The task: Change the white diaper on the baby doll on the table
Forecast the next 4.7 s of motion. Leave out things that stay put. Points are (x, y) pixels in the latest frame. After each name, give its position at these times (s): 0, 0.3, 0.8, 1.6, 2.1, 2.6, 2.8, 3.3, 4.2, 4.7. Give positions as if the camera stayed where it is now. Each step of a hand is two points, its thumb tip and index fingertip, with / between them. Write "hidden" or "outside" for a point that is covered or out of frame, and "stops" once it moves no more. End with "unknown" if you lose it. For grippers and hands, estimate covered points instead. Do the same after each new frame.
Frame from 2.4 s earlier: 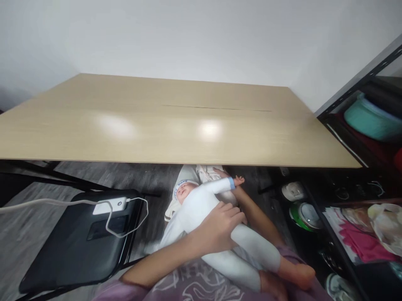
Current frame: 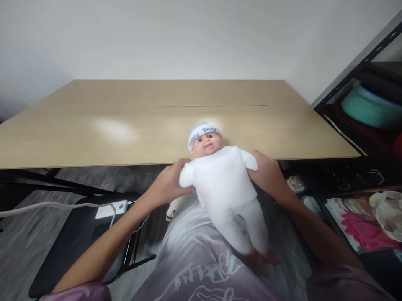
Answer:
baby doll in white outfit: (224, 186) (217, 167) (208, 141) (204, 102) (202, 98) stops
white diaper: (208, 170) (208, 170) (208, 170) (208, 170) (208, 170) (208, 170) (208, 170) (208, 170) (208, 170) (216, 187)
left hand: (193, 185)/(191, 163) (188, 167)/(188, 151) (183, 140)/(176, 136) (183, 106)/(176, 101) (181, 103)/(175, 98) (175, 105)/(172, 98) (174, 104)/(171, 99) (173, 107)/(170, 103) (199, 183)/(196, 185) (216, 184)/(212, 189)
right hand: (246, 163)/(246, 160) (246, 156)/(248, 153) (240, 142)/(241, 138) (225, 107)/(230, 102) (223, 102)/(229, 99) (230, 105)/(234, 100) (231, 105)/(234, 101) (233, 109)/(236, 102) (228, 178)/(225, 174) (221, 182)/(222, 183)

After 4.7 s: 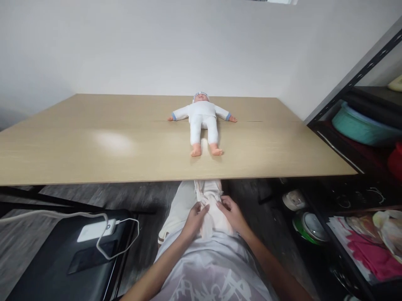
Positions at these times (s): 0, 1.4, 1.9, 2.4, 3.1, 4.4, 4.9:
baby doll in white outfit: (203, 115) (203, 115) (203, 115) (203, 115) (202, 115) (203, 101) (199, 101)
white diaper: (212, 209) (207, 197) (209, 198) (202, 175) (201, 171) (195, 136) (195, 135)
left hand: (212, 205)/(208, 210) (204, 202)/(198, 200) (209, 204)/(208, 208) (185, 170)/(192, 163) (200, 151)/(215, 149) (204, 97)/(207, 92) (205, 102)/(207, 95)
right hand: (217, 203)/(218, 202) (218, 182)/(219, 178) (199, 175)/(197, 162) (199, 174)/(198, 161) (199, 174)/(197, 161) (195, 116)/(196, 122) unknown

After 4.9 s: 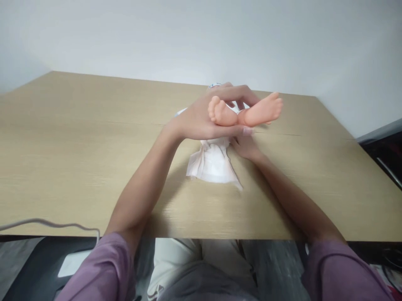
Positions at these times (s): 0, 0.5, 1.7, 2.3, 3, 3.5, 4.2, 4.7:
baby doll in white outfit: (227, 109) (231, 115) (219, 122) (218, 122) (220, 123) (219, 129) stops
white diaper: (215, 161) (216, 159) (216, 159) (216, 159) (216, 159) (222, 162) (218, 130) (215, 129)
left hand: (256, 134)/(258, 115) (260, 146)/(258, 123) (189, 175)/(200, 164) (188, 175)/(200, 168) (204, 183)/(205, 163) (209, 177)/(209, 172) (208, 113)/(204, 117) (208, 112)/(204, 114)

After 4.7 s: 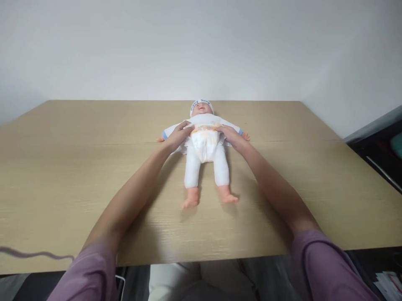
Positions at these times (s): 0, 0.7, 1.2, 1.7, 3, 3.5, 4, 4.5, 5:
white diaper: (205, 143) (206, 157) (205, 164) (205, 165) (206, 165) (205, 161) (201, 161) (201, 163) (204, 165)
left hand: (195, 128)/(193, 130) (197, 140)/(197, 135) (229, 157)/(224, 150) (230, 160)/(226, 150) (227, 163)/(227, 133) (187, 164)/(189, 149) (176, 163)/(171, 160) (170, 153)/(167, 161) (194, 141)/(195, 152)
right hand: (213, 129)/(212, 131) (232, 157)/(232, 151) (234, 160)/(241, 160) (234, 159)/(242, 158) (224, 158)/(219, 150) (223, 164)/(215, 150) (200, 151)/(198, 149) (190, 156)/(190, 152) (193, 149)/(189, 137)

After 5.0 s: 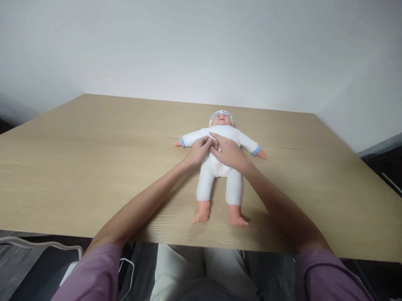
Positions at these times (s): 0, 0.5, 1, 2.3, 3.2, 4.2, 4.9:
white diaper: (219, 162) (219, 160) (224, 155) (222, 159) (221, 158) (221, 160) (222, 163)
left hand: (213, 139)/(213, 149) (211, 140)/(206, 142) (213, 160)/(212, 157) (217, 173)/(213, 175) (215, 171)/(209, 168) (218, 172)/(214, 170) (218, 173)/(216, 171)
right hand: (211, 146)/(208, 135) (217, 144)/(211, 135) (218, 173)/(216, 174) (225, 183)/(223, 175) (229, 175)/(234, 169) (228, 174)/(231, 177) (229, 175)/(234, 180)

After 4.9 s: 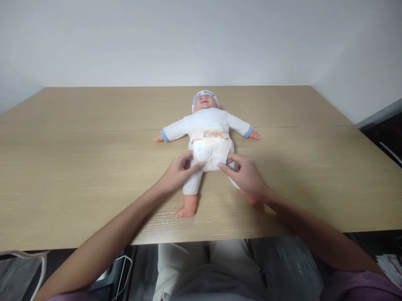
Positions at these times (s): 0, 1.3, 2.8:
left hand: (206, 163)/(205, 160) (201, 156)/(199, 161) (184, 136)/(182, 122)
right hand: (219, 164)/(225, 169) (223, 160)/(230, 168) (231, 130)/(234, 120)

